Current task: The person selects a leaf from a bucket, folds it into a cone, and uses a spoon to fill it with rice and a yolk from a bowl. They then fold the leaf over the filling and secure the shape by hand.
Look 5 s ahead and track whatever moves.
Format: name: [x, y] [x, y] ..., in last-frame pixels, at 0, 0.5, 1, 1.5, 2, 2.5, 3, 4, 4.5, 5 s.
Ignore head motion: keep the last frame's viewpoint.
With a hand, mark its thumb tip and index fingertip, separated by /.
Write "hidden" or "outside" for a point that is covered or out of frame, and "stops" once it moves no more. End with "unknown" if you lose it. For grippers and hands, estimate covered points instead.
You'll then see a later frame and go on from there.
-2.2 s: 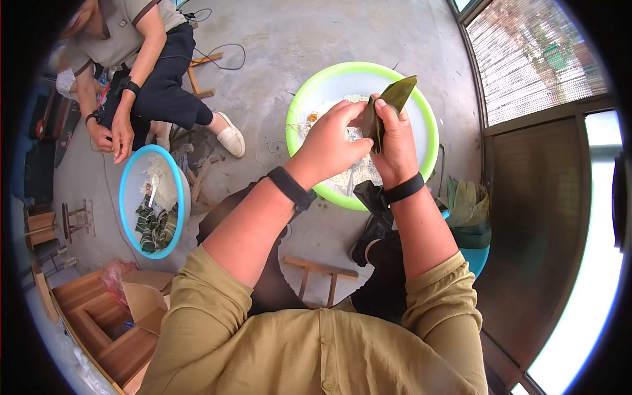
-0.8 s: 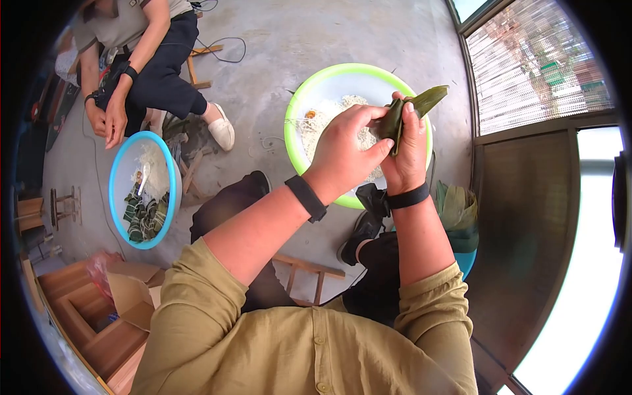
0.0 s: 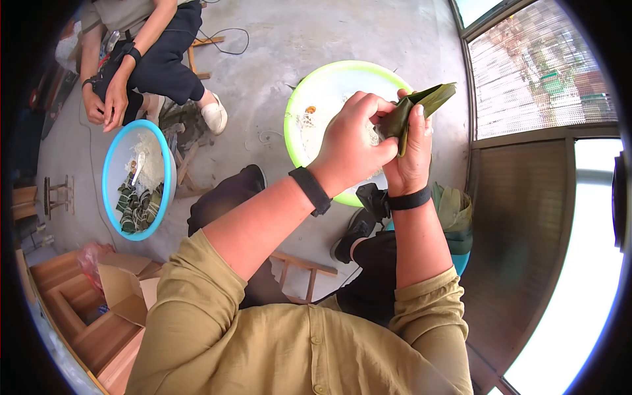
green bamboo leaf rice dumpling: [403, 115] [401, 113] [406, 115] [405, 115] [405, 110] [396, 112] [397, 119] [388, 124] [386, 117] [392, 121]
left hand: [389, 140]/[391, 115] [387, 137]/[387, 116] [389, 141]/[389, 116] [388, 144]/[389, 118] [387, 135]/[387, 120] [384, 136]/[382, 115] [390, 147]/[389, 119] [372, 134]/[375, 121] [366, 115]/[369, 104] [374, 119]/[379, 92]
right hand: [421, 106]/[404, 93] [418, 107]/[399, 92] [427, 108]/[402, 92] [426, 111]/[412, 88] [418, 103]/[406, 89] [413, 102]/[404, 94] [417, 107]/[409, 103] [385, 112]/[395, 103] [384, 115]/[392, 93] [387, 121]/[375, 98]

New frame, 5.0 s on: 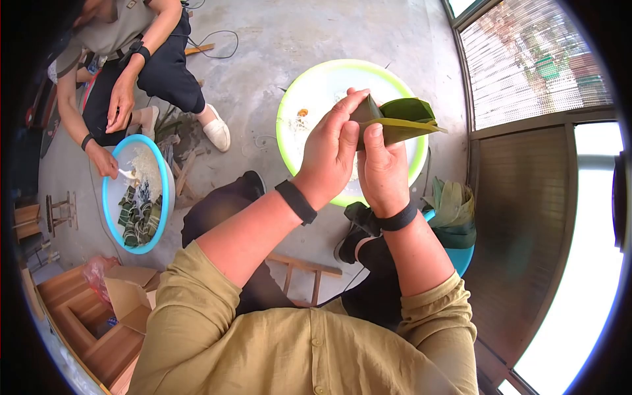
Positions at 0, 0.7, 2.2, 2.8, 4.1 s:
green bamboo leaf rice dumpling: [381, 120] [390, 122] [384, 120] [387, 124] [394, 103]
left hand: [361, 121]/[366, 92] [370, 127]/[378, 102] [365, 121]/[370, 86] [365, 127]/[357, 71] [371, 105]/[367, 92]
right hand: [375, 121]/[363, 97] [382, 116]/[363, 91] [379, 114]/[365, 92] [385, 108]/[366, 98] [397, 118]/[379, 101]

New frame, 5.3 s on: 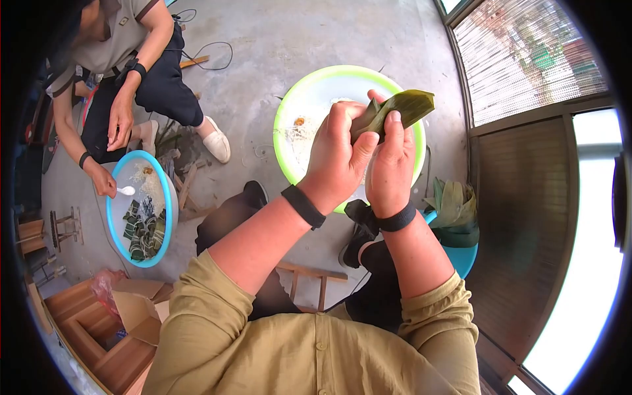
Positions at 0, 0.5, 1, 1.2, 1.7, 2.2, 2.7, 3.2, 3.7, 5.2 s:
green bamboo leaf rice dumpling: [381, 117] [379, 114] [369, 112] [351, 105] [360, 129] [352, 124] [350, 118] stops
left hand: [377, 132]/[364, 114] [367, 120]/[357, 110] [354, 109]/[356, 111] [328, 102]/[338, 112] [344, 123]/[353, 122] [334, 116]/[346, 118] [331, 108]/[345, 111] [324, 105]/[341, 106] [323, 108]/[340, 107] [324, 108]/[340, 101]
right hand: [399, 114]/[373, 95] [393, 109]/[380, 93] [380, 102]/[366, 92] [392, 110]/[405, 84] [384, 124]/[370, 108] [375, 113]/[364, 103] [374, 117]/[361, 102] [366, 123]/[354, 98] [364, 118]/[352, 101] [363, 119]/[365, 109]

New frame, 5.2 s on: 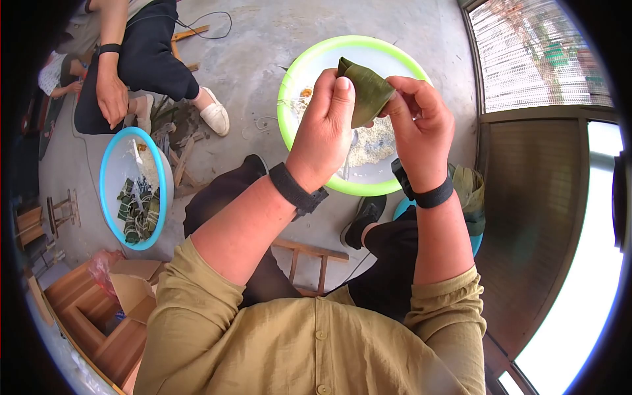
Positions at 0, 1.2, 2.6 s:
green bamboo leaf rice dumpling: [365, 93] [379, 101] [240, 74]
left hand: [342, 77]/[359, 71] [367, 93]/[368, 84] [216, 66]/[243, 65]
right hand: [386, 94]/[388, 83] [382, 116]/[390, 54] [315, 73]/[314, 70]

